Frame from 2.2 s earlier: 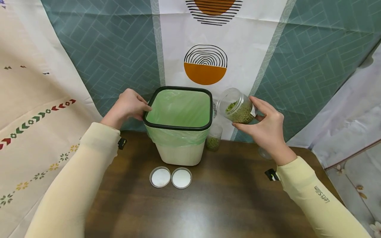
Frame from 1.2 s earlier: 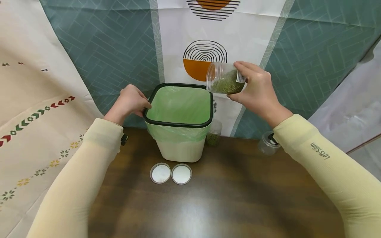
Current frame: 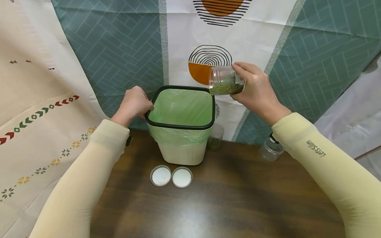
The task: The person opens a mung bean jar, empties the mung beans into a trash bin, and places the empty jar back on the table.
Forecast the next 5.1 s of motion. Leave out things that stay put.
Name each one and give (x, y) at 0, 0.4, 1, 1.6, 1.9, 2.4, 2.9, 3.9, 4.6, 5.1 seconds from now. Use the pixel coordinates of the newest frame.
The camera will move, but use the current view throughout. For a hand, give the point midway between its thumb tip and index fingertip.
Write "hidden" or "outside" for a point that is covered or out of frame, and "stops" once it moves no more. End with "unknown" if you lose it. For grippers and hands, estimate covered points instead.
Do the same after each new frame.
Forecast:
wide clear plastic jar: (227, 80) (225, 81) (224, 80) (224, 79) (223, 80) (221, 80) stops
right hand: (231, 79) (229, 79) (229, 78) (228, 78) (227, 77) (226, 77) stops

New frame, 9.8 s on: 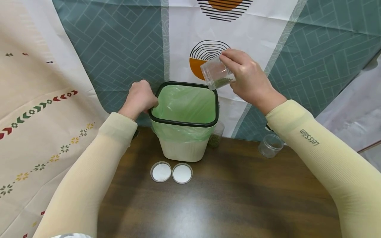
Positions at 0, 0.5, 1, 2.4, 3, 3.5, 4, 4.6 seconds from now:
wide clear plastic jar: (218, 73) (217, 74) (216, 72) (215, 80) (237, 87) (247, 108) (249, 117) (249, 129)
right hand: (226, 66) (226, 65) (226, 61) (221, 76) (239, 88) (248, 109) (247, 122) (245, 132)

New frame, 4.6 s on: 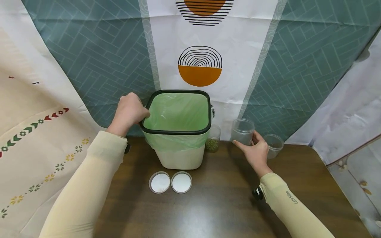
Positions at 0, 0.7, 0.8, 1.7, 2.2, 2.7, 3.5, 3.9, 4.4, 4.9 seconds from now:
wide clear plastic jar: (243, 132) (245, 143) (246, 144) (248, 144) stops
left hand: (140, 114) (140, 115) (140, 116) (140, 115) (137, 115) (142, 107) (156, 131) (176, 152) (194, 173) (196, 186)
right hand: (241, 135) (244, 147) (246, 147) (247, 149) (248, 150) (254, 147) (258, 139) (250, 140) (240, 138) (230, 138)

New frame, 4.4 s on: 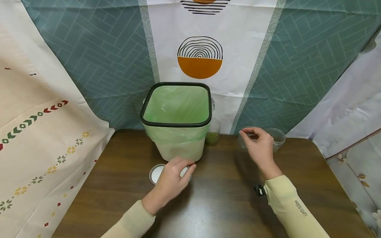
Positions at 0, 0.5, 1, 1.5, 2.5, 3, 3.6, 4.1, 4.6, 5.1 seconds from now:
slim clear lidded jar of mung beans: (213, 132) (213, 132) (213, 132) (214, 131) (227, 152) (221, 166) (220, 172) (211, 169) (214, 171) (215, 169)
left hand: (193, 167) (195, 179) (194, 184) (192, 185) (202, 172) (215, 161) (218, 167) (202, 159) (205, 162) (206, 159)
right hand: (240, 131) (230, 132) (220, 131) (212, 129) (225, 152) (223, 166) (221, 171) (219, 174) (220, 178) (221, 176)

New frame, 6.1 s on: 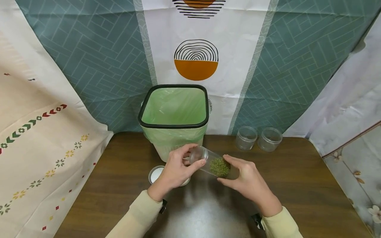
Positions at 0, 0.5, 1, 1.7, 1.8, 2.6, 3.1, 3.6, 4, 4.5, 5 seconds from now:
left hand: (201, 154) (203, 156) (203, 156) (202, 160) (202, 158) (198, 159) (199, 160) (199, 157) (199, 162) stops

